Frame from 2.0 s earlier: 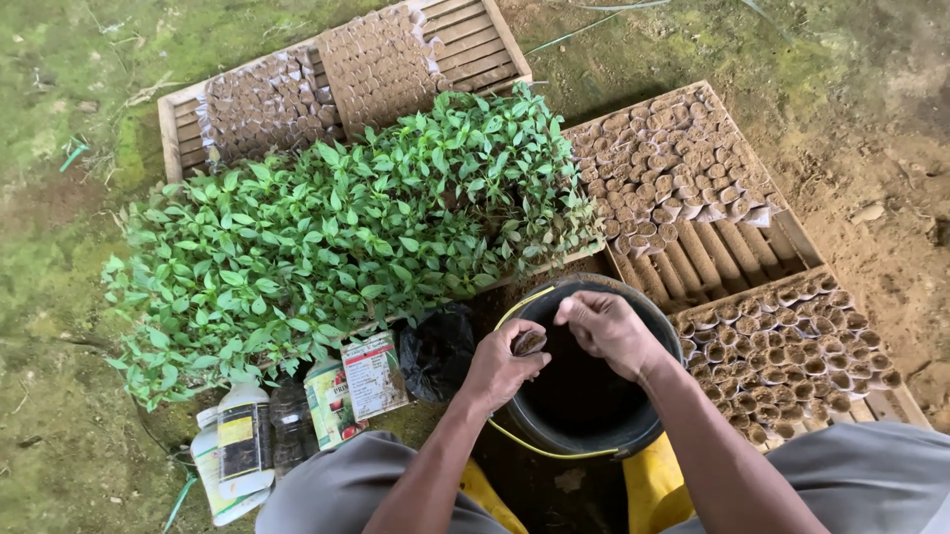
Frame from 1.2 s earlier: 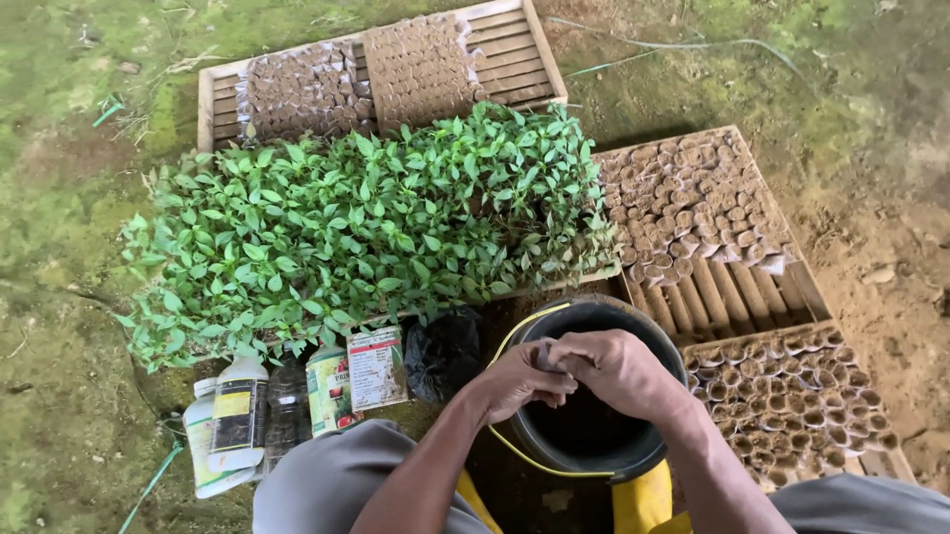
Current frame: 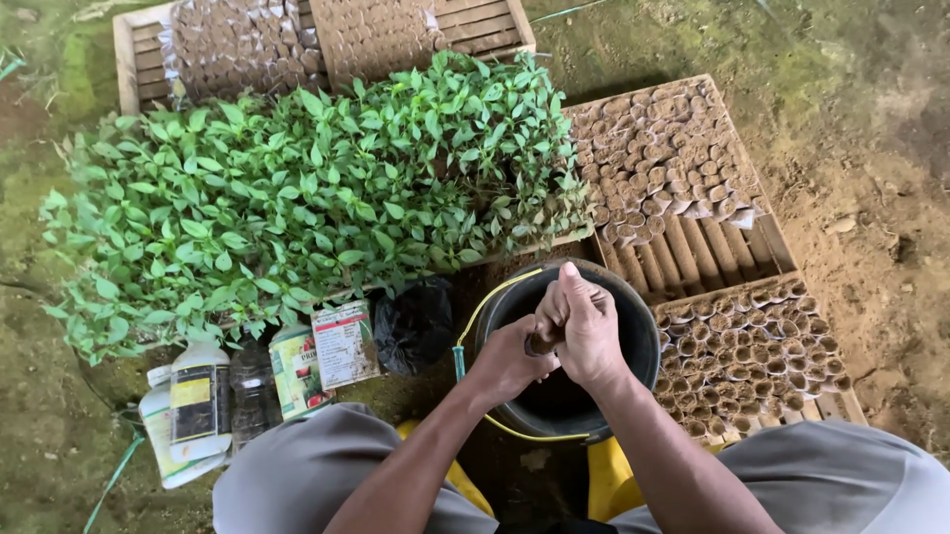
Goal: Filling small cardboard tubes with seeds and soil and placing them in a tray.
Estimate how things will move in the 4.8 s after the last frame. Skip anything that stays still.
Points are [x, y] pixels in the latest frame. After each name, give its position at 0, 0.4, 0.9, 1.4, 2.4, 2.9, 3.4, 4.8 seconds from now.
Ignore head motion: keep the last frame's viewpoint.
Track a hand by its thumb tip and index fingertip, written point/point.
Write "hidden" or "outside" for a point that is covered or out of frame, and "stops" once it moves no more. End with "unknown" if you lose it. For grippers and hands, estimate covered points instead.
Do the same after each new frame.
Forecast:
small soil-filled seedling tube: [540, 343] [538, 344] [536, 340] [521, 329] stops
left hand: [556, 355]/[553, 346] [557, 355]/[547, 348] [552, 357]/[544, 354] [537, 349]/[540, 326] [533, 347]/[527, 321] stops
right hand: [571, 261]/[567, 317] [565, 271]/[567, 329] [557, 281]/[540, 336] [561, 337]/[527, 331] [559, 310]/[546, 309] [535, 391]/[533, 391] [553, 311]/[545, 304] [556, 336]/[533, 341]

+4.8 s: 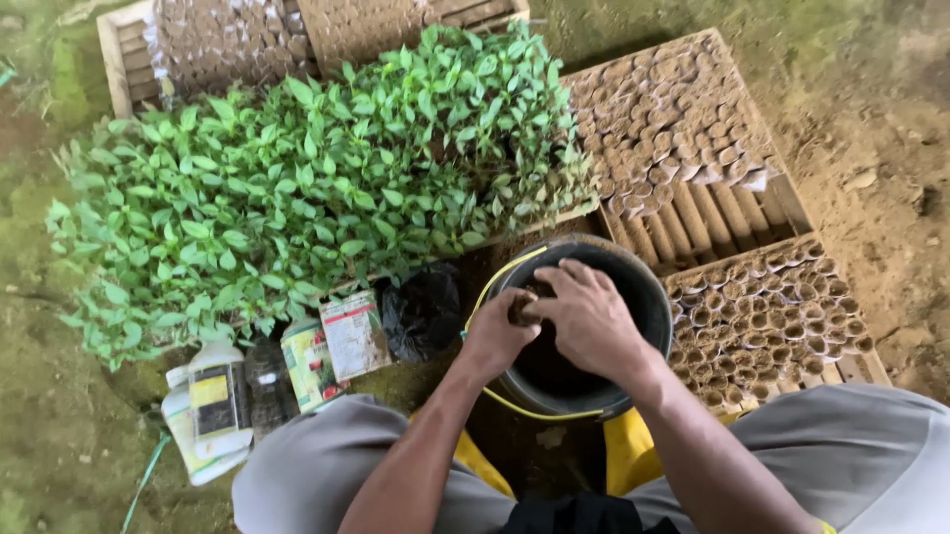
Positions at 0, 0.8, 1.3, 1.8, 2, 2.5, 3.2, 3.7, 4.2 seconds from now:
small soil-filled seedling tube: [522, 310] [524, 316] [573, 274] outside [839, 437] [781, 395] hidden hidden hidden
left hand: [540, 334]/[532, 308] [542, 333]/[515, 272] [535, 343]/[505, 282] [499, 330]/[491, 291] [485, 328]/[474, 292] [480, 350]/[480, 322] [506, 353]/[506, 325] [561, 329]/[561, 323] [560, 314]/[561, 318]
right hand: [565, 317]/[542, 324] [537, 318]/[524, 307] [590, 269]/[584, 273] [938, 382]/[919, 382] [847, 435]/[830, 426] [802, 406]/[776, 383] [751, 384]/[746, 394] [810, 410]/[798, 404] [935, 354]/[914, 312]

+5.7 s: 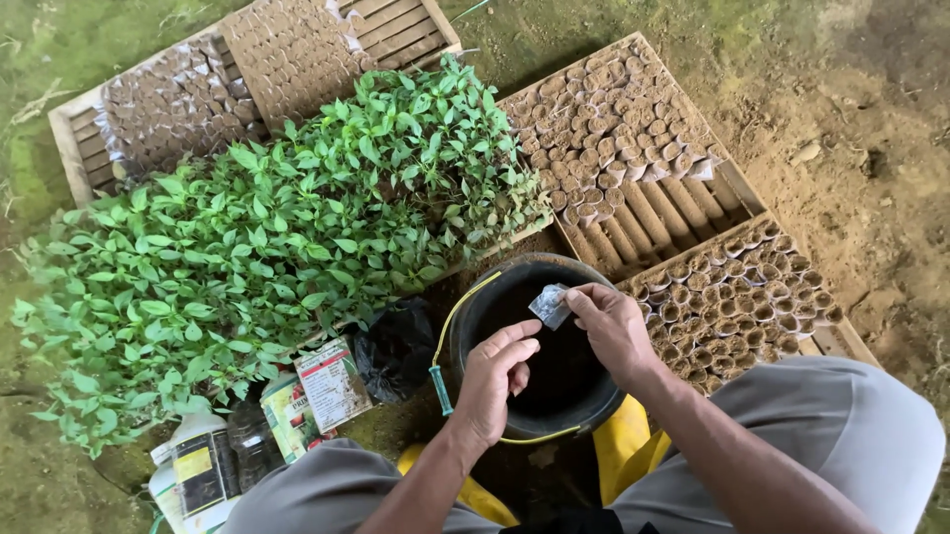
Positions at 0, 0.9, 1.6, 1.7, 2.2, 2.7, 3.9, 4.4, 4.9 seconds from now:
small translucent seedling tube: [551, 306] [540, 310] [529, 324] [529, 324] [506, 307] [468, 305] [467, 335] [501, 345] [507, 353]
left hand: [533, 343]/[544, 323] [513, 327]/[538, 307] [489, 308]/[532, 316] [488, 307]/[531, 315] [498, 308]/[509, 305] [445, 303]/[473, 308] [478, 376]/[480, 345] [510, 385]/[512, 361] [515, 386]/[515, 368]
right hand: [568, 293]/[559, 303] [560, 302]/[550, 312] [543, 317]/[535, 315] [542, 317]/[534, 314] [542, 327]/[531, 315] [498, 350]/[492, 330] [524, 369]/[522, 372] [538, 280]/[524, 304] [512, 291]/[517, 328]

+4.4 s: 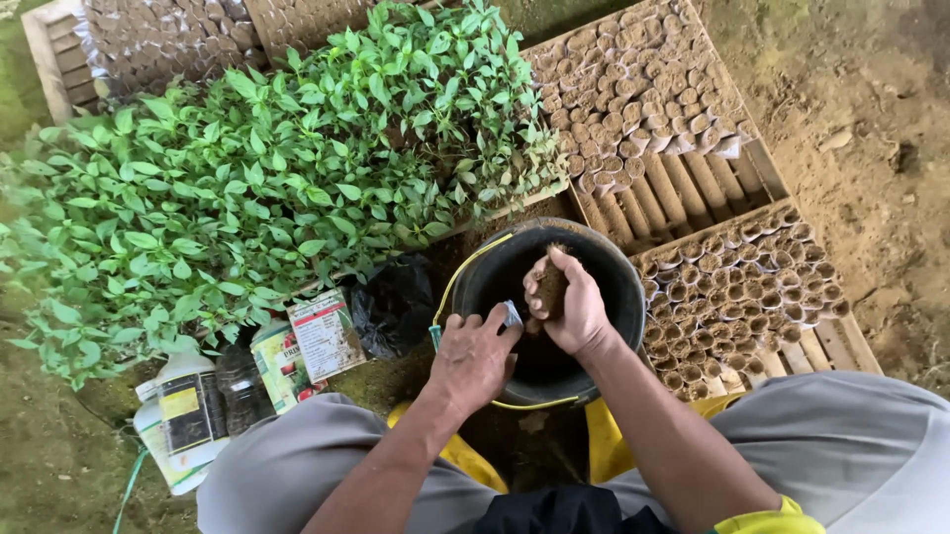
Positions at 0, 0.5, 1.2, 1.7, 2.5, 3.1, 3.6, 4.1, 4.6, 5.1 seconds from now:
small translucent seedling tube: [508, 314] [513, 322] [513, 321] [507, 309] [512, 317] [507, 302] [505, 300] [502, 301] stops
left hand: [514, 355]/[517, 331] [519, 357]/[520, 338] [519, 357]/[519, 338] [509, 344]/[515, 323] [531, 351]/[529, 317] [529, 326]/[521, 301] [525, 321]/[525, 294] [525, 318]/[524, 295] [519, 313]/[512, 281] [522, 317]/[514, 285]
right hand: [554, 250]/[537, 274] [527, 259]/[529, 299] [523, 275]/[530, 314] [502, 329]/[500, 294] [518, 327]/[516, 324] [562, 299]/[514, 293] [550, 301]/[504, 287] [540, 298]/[504, 298] [517, 359]/[525, 362] [521, 327]/[522, 339]

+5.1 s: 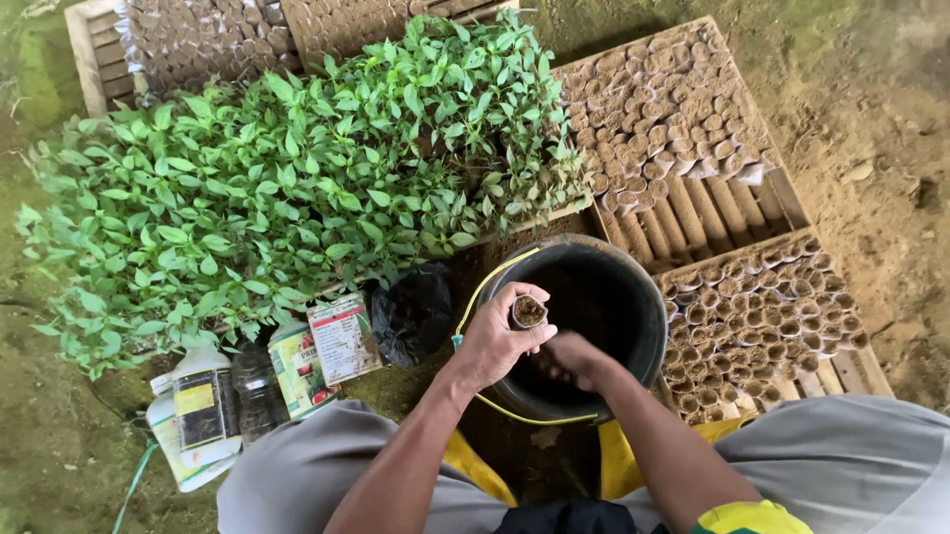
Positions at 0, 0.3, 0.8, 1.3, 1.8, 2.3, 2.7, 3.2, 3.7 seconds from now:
small translucent seedling tube: [527, 311] [524, 307] [537, 312] [531, 303] [529, 309] [531, 313] [531, 316] [541, 318] [544, 325]
left hand: [552, 331]/[544, 299] [549, 327]/[540, 295] [556, 329]/[549, 312] [559, 322]/[549, 296] [552, 324]/[549, 297] [556, 325]/[551, 300] [555, 324]/[550, 301] [562, 334]/[550, 287] [565, 344]/[525, 265]
right hand: [539, 341]/[539, 353] [594, 248]/[589, 280] [550, 242]/[560, 294] [563, 286]/[534, 293] [572, 307]/[535, 303] [565, 308]/[534, 309] [560, 313]/[535, 311] [537, 319]/[540, 295] [548, 331]/[524, 309]

